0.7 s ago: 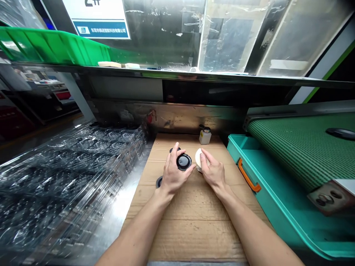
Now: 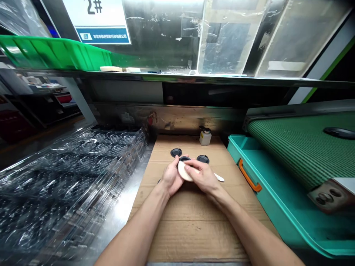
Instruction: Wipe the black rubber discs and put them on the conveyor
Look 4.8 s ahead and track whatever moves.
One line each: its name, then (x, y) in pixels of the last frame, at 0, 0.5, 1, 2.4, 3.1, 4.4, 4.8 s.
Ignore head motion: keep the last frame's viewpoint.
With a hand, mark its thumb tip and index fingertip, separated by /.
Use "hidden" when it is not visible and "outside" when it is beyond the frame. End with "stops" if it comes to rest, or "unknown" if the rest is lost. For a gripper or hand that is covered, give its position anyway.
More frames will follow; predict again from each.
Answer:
black rubber disc: (185, 160) (186, 167) (185, 165) (165, 185) (170, 183) (162, 182) (162, 182)
black rubber disc: (203, 159) (203, 159) (203, 159) (203, 159) (203, 159) (190, 163) (181, 162)
white wiping sponge: (184, 171) (192, 172) (208, 154) (217, 157) (217, 157) (219, 154) (186, 163)
left hand: (180, 155)/(188, 155) (183, 158)/(190, 160) (180, 156)/(189, 159) (169, 182)/(165, 179) (170, 192)/(176, 176) (193, 155)/(195, 157) (182, 153)/(192, 152)
right hand: (188, 166)/(184, 162) (195, 166)/(190, 164) (213, 152)/(211, 148) (222, 156)/(220, 153) (222, 156)/(220, 154) (223, 152)/(221, 150) (192, 161)/(193, 152)

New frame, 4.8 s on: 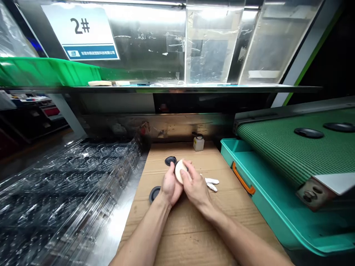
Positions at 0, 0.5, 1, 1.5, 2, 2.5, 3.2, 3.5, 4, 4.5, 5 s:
black rubber disc: (176, 170) (178, 165) (177, 168) (180, 170) (180, 171) (180, 168) (177, 161) (178, 160) (175, 169) (176, 172) (175, 179)
white wiping sponge: (180, 171) (179, 174) (192, 161) (184, 185) (184, 178) (192, 179) (204, 162) (201, 164) (192, 160) (182, 168) (178, 172)
left hand: (175, 161)/(185, 159) (177, 163)/(186, 158) (173, 162)/(180, 159) (176, 162)/(184, 160) (178, 163)/(187, 162) (175, 162)/(185, 162) (183, 166)/(179, 155) (184, 162)/(181, 150) (171, 162)/(181, 161) (173, 163)/(180, 158) (175, 165)/(186, 164)
right hand: (186, 168)/(186, 159) (184, 167)/(185, 158) (193, 161)/(193, 154) (183, 178)/(179, 175) (186, 172)/(183, 171) (189, 177)/(185, 176) (205, 158)/(203, 159) (203, 161)/(201, 161) (194, 163)/(191, 157) (183, 172)/(185, 160) (183, 171)/(185, 160)

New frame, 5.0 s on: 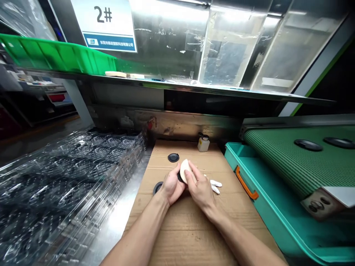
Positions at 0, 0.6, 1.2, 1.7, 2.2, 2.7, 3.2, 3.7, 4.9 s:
black rubber disc: (180, 176) (186, 172) (181, 168) (182, 170) (183, 173) (187, 174) (183, 172) (183, 171) (196, 173)
white wiping sponge: (185, 170) (213, 157) (212, 162) (199, 164) (191, 176) (196, 177) (188, 172) (210, 160) (212, 163)
left hand: (182, 162)/(193, 162) (181, 163)/(190, 162) (177, 161)/(189, 160) (176, 158)/(187, 158) (177, 159)/(188, 162) (183, 162)/(192, 164) (179, 161)/(190, 159) (175, 163)/(187, 162) (206, 182)/(195, 162)
right hand: (190, 169)/(192, 159) (215, 157)/(216, 153) (215, 161)/(215, 157) (201, 164)/(198, 159) (192, 175)/(187, 170) (197, 176)/(190, 172) (192, 171)/(189, 162) (212, 159)/(211, 154) (214, 162)/(215, 160)

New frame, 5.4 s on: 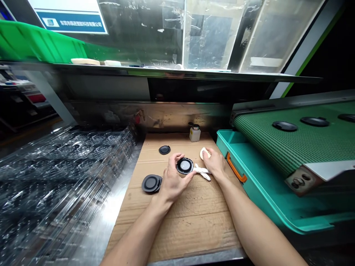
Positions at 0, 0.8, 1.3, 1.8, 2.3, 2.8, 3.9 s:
black rubber disc: (185, 166) (187, 179) (182, 160) (183, 162) (185, 164) (186, 165) (137, 174)
left hand: (194, 171)/(183, 155) (194, 187)/(189, 173) (178, 156)/(188, 154) (176, 158)/(191, 154) (177, 158)/(192, 156) (180, 158)/(191, 156) (130, 170)/(144, 163)

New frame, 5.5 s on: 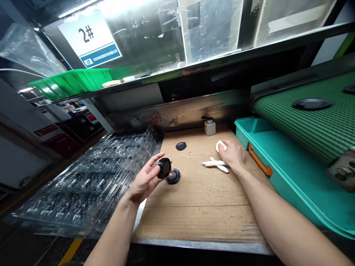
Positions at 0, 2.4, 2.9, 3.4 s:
black rubber disc: (163, 168) outside outside outside
white wiping sponge: (220, 146) (227, 148) stops
left hand: (161, 167)/(166, 155) (213, 256)/(215, 254) outside outside
right hand: (221, 145)/(224, 143) outside unknown

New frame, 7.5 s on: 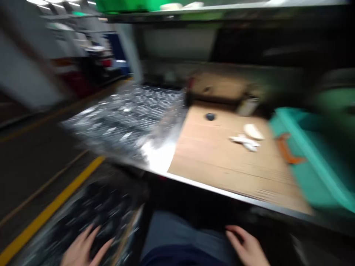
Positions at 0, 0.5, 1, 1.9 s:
black rubber disc: hidden outside outside (222, 118)
white wiping sponge: (253, 132) (253, 132) (253, 132) (220, 125)

